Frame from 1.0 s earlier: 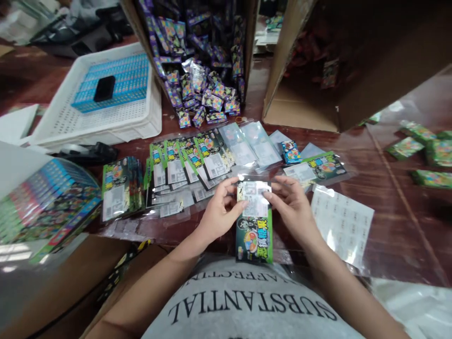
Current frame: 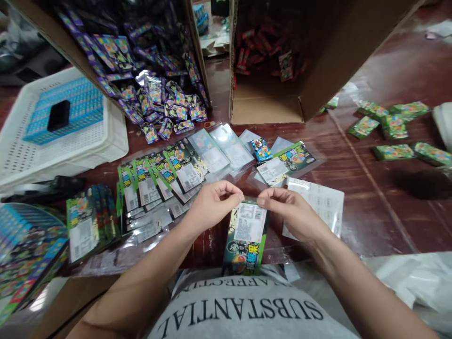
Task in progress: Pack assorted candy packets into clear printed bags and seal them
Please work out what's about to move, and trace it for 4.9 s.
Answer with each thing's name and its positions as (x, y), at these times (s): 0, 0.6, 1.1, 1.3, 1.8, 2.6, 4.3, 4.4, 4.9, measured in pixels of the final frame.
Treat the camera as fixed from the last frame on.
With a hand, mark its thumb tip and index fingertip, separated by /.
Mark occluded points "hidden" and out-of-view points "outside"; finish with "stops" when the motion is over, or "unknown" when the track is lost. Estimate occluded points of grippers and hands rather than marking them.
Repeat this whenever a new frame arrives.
green and black printed candy bag: (245, 237) (275, 235) (277, 233) (276, 233) (269, 235) (191, 221) hidden hidden hidden
stack of filled printed candy bags: (93, 221) (93, 221) (93, 221) (93, 221) (93, 221) (93, 221) (112, 241) (111, 254) (107, 281)
white sticker sheet: (319, 207) (315, 211) (313, 215) (315, 214) (317, 227) (317, 227) hidden hidden hidden
left hand: (243, 197)/(242, 199) (292, 206)/(289, 205) (299, 207)/(297, 205) (299, 206)/(298, 205) (275, 206)/(278, 203) (171, 209)/(176, 177) (72, 284)/(67, 291) (69, 292)/(64, 299) (21, 334)/(68, 303)
right hand: (258, 201)/(260, 202) (318, 185)/(307, 177) (316, 186)/(310, 187) (331, 189)/(327, 191) (294, 207)/(283, 176) (270, 200)/(274, 180) (67, 235)/(100, 216) (66, 243)/(103, 221) (101, 266)/(41, 296)

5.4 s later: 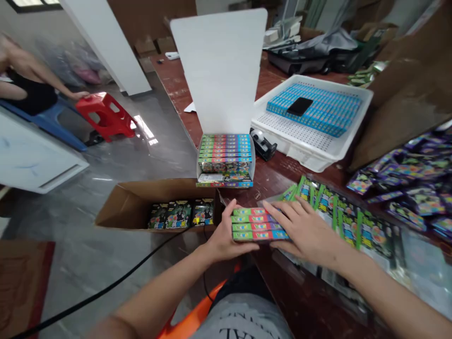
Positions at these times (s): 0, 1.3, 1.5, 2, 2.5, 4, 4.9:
stack of filled printed candy bags: (260, 224) (218, 175) (219, 172) (236, 185) (227, 188) (248, 157) (239, 167)
candy display box with white lid: (225, 158) (225, 158) (225, 158) (225, 152) (225, 155) (240, 208) (241, 204)
left hand: (256, 248)/(236, 198) (175, 152)/(201, 146) (201, 176)/(197, 152) (204, 159)/(205, 160) (199, 164)/(208, 159) (259, 170)/(251, 168) (225, 166)/(230, 155)
right hand: (271, 244)/(263, 204) (230, 188)/(222, 164) (231, 184)/(228, 160) (253, 182)/(247, 166) (245, 186)/(232, 182) (265, 160)/(267, 147) (253, 170)/(248, 162)

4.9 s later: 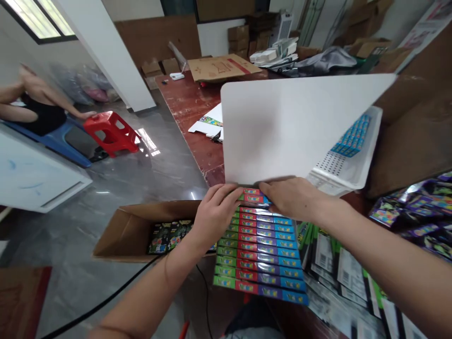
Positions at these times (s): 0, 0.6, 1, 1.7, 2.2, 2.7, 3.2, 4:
candy display box with white lid: (258, 247) (259, 244) (261, 241) (261, 241) (234, 195) stops
green and black printed candy bag: hidden hidden hidden hidden hidden (219, 168) (218, 139) (344, 299)
left hand: (238, 202)/(244, 190) (246, 216)/(241, 195) (205, 207)/(212, 192) (186, 183)/(195, 179) (217, 185)/(208, 171) (224, 191)/(218, 176) (223, 188)/(220, 177) (339, 312)/(333, 279)
right hand: (269, 203)/(262, 193) (260, 221)/(264, 193) (306, 222)/(290, 198) (267, 162)/(253, 161) (243, 161)/(247, 167) (237, 166)/(240, 162) (250, 138)/(249, 130) (407, 326)/(386, 287)

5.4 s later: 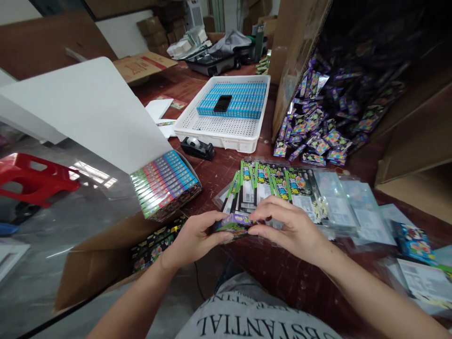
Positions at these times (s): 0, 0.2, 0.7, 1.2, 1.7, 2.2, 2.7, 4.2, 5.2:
green and black printed candy bag: (233, 225) (232, 233) (234, 232) (235, 229) (233, 232) (233, 231) (234, 235) (237, 234) (246, 200)
left hand: (233, 236)/(233, 224) (235, 236)/(235, 226) (235, 234)/(236, 224) (236, 235)/(238, 223) (235, 236)/(234, 230) (235, 235)/(235, 229) (236, 240)/(241, 229) (249, 219)/(250, 213) (246, 192)/(241, 184)
right hand: (253, 232)/(251, 223) (253, 231)/(253, 225) (255, 230)/(253, 216) (257, 230)/(259, 226) (256, 234)/(256, 226) (263, 230)/(261, 227) (265, 230)/(262, 235) (274, 214)/(274, 216) (257, 221)/(267, 214)

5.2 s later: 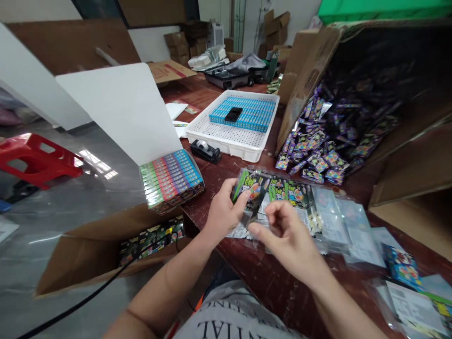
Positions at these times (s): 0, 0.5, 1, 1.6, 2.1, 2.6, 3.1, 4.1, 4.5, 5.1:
green and black printed candy bag: (247, 201) (242, 237) (252, 237) (250, 232) (244, 233) (261, 259) (278, 274) (258, 245) (259, 251) (269, 248)
purple candy packet: hidden hidden hidden hidden (321, 272) (332, 273) (332, 273) (332, 273) (328, 294) (329, 251)
blue candy packet: hidden hidden hidden hidden hidden hidden hidden (368, 306) (392, 318) (392, 318)
left hand: (248, 193)/(244, 186) (252, 236)/(256, 219) (262, 253)/(260, 211) (256, 247)/(265, 212) (250, 248)/(260, 217) (270, 272)/(291, 247) (283, 295)/(307, 266) (265, 262)/(283, 233) (261, 276)/(278, 234) (272, 269)/(288, 229)
right hand: (256, 219)/(267, 214) (278, 228)/(270, 228) (276, 231)/(273, 228) (291, 236)/(282, 228) (327, 270)/(328, 268) (286, 275)/(280, 276) (304, 300)/(301, 301) (360, 307)/(362, 275) (344, 315)/(324, 274) (335, 277)/(344, 252)

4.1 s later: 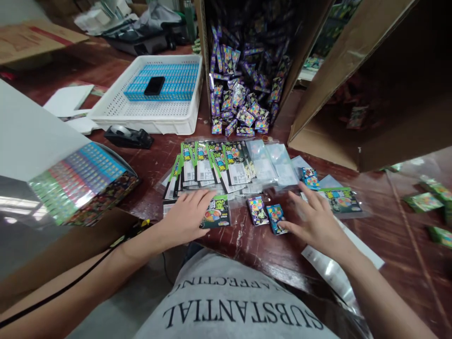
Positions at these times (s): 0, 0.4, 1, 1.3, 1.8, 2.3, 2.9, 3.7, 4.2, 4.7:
green and black printed candy bag: (199, 213) (201, 218) (207, 211) (205, 212) (206, 216) (215, 210) (214, 213) (222, 206) (244, 218) (239, 234)
purple candy packet: (258, 210) (252, 224) (247, 192) (246, 214) (246, 221) hidden hidden hidden hidden hidden
left hand: (210, 224)/(218, 193) (209, 237)/(215, 196) (215, 226)/(220, 188) (215, 229)/(221, 190) (212, 235)/(222, 194) (224, 227)/(226, 188) (221, 231)/(229, 195) (232, 220)/(226, 182) (242, 204)/(230, 178) (235, 202)/(236, 197)
right hand: (280, 221)/(281, 199) (264, 233)/(247, 211) (254, 209)/(255, 187) (255, 230)/(250, 207) (262, 242)/(247, 211) (248, 241)/(243, 211) (281, 244)/(266, 207) (250, 218)/(249, 197) (263, 193)/(263, 179) (253, 209)/(248, 198)

